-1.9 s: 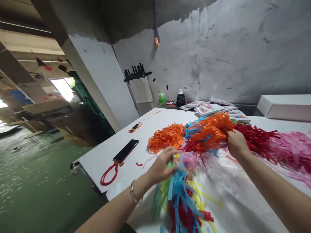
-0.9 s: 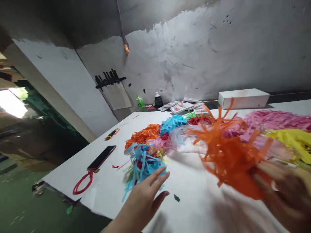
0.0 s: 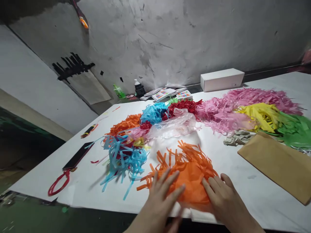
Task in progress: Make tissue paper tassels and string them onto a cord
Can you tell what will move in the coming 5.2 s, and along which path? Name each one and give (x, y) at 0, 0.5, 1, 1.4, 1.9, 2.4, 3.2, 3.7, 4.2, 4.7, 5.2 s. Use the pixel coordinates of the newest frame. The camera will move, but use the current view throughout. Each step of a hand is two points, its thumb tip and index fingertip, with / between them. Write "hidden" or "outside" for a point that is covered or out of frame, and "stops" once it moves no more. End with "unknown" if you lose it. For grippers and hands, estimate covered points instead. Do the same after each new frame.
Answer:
orange fringed tissue paper: (190, 181) (197, 180) (191, 176) (191, 178) (191, 180) (190, 175) (187, 175) (189, 175) (187, 172) stops
left hand: (174, 208)/(185, 186) (178, 191)/(189, 179) (183, 203)/(188, 182) (179, 187)/(180, 173) (182, 184)/(186, 187) (179, 171)/(181, 175) (179, 168)/(181, 171) (182, 179)/(183, 183) (177, 171)/(177, 176) (177, 172)/(177, 175) (184, 175)/(183, 177)
right hand: (211, 190)/(200, 181) (242, 181)/(235, 170) (208, 193)/(197, 187) (208, 191)/(199, 188) (207, 184)/(198, 180) (200, 167)/(202, 175) (200, 183)/(191, 178) (201, 178)/(195, 182) (196, 163)/(199, 172) (196, 163)/(195, 166) (190, 172)/(188, 177)

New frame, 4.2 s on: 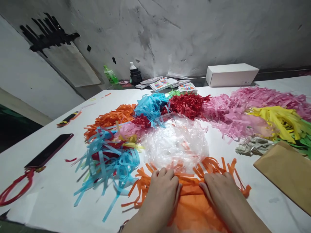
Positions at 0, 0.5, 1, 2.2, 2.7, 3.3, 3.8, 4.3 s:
left hand: (178, 183)/(177, 189) (177, 183)/(177, 187) (188, 190)/(187, 194) (180, 187)/(182, 189) (185, 192)/(184, 198) (179, 194)/(183, 200) (180, 193)/(182, 197) (184, 192)/(183, 195)
right hand: (204, 176)/(207, 187) (205, 177)/(203, 180) (201, 195)/(195, 196) (199, 193)/(196, 200) (209, 195)/(199, 196) (205, 185)/(204, 195) (212, 192)/(201, 195) (203, 191)/(201, 195)

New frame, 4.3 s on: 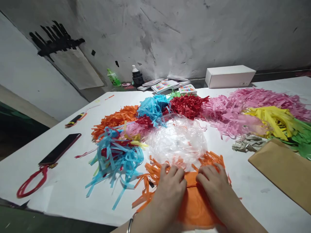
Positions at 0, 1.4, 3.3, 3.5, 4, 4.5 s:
orange fringed tissue paper: (191, 179) (256, 172) (180, 171) (188, 172) (189, 159) (186, 160)
orange fringed tissue paper: (194, 207) (199, 192) (164, 183) stops
left hand: (185, 184)/(184, 188) (192, 202)/(195, 199) (183, 162)/(184, 157) (181, 176)/(176, 182) (175, 131)/(177, 130) (179, 135)/(178, 136)
right hand: (202, 183)/(200, 187) (288, 170)/(283, 162) unknown

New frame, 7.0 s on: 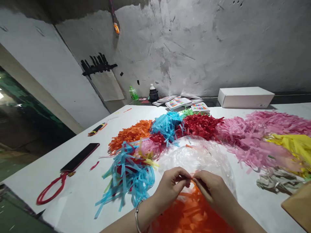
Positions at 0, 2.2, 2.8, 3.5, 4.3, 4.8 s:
orange fringed tissue paper: (192, 201) (150, 142) stops
orange fringed tissue paper: (185, 221) (199, 232) outside outside outside outside
left hand: (187, 182)/(191, 180) outside outside outside (188, 221)/(187, 228) outside/(197, 223)
right hand: (194, 180)/(193, 187) outside outside outside outside/(227, 228) outside

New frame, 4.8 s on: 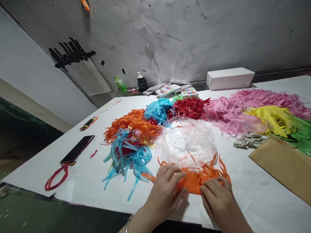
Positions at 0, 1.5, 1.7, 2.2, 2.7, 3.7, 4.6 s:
orange fringed tissue paper: (193, 181) (196, 188) (196, 188) (195, 189) (195, 189) (195, 188) (192, 185)
left hand: (181, 183)/(185, 176) (192, 197)/(196, 199) (185, 190)/(187, 196) (184, 190)/(184, 179) (186, 188)/(185, 175) (181, 180)/(182, 185) (189, 189)/(190, 187)
right hand: (204, 189)/(199, 191) (211, 201)/(200, 194) (212, 193)/(206, 193) (211, 187)/(209, 193) (211, 189)/(209, 196) (210, 181)/(211, 189) (199, 187)/(196, 192)

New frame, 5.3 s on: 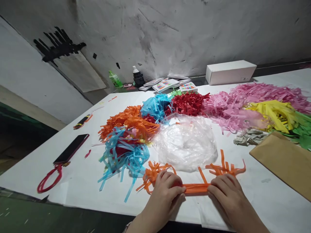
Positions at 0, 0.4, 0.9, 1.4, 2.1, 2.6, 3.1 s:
orange fringed tissue paper: (195, 189) (195, 187) (188, 188) (195, 190) (191, 188) (193, 194) (174, 175)
left hand: (181, 191)/(186, 193) (180, 185)/(180, 189) (183, 186)/(186, 191) (181, 187)/(184, 193) (186, 187)/(188, 192) (194, 193)/(189, 190) (175, 159)/(170, 165)
right hand: (215, 188)/(209, 193) (208, 182)/(205, 184) (191, 186)/(191, 193) (214, 188)/(209, 193) (201, 189)/(196, 194) unknown

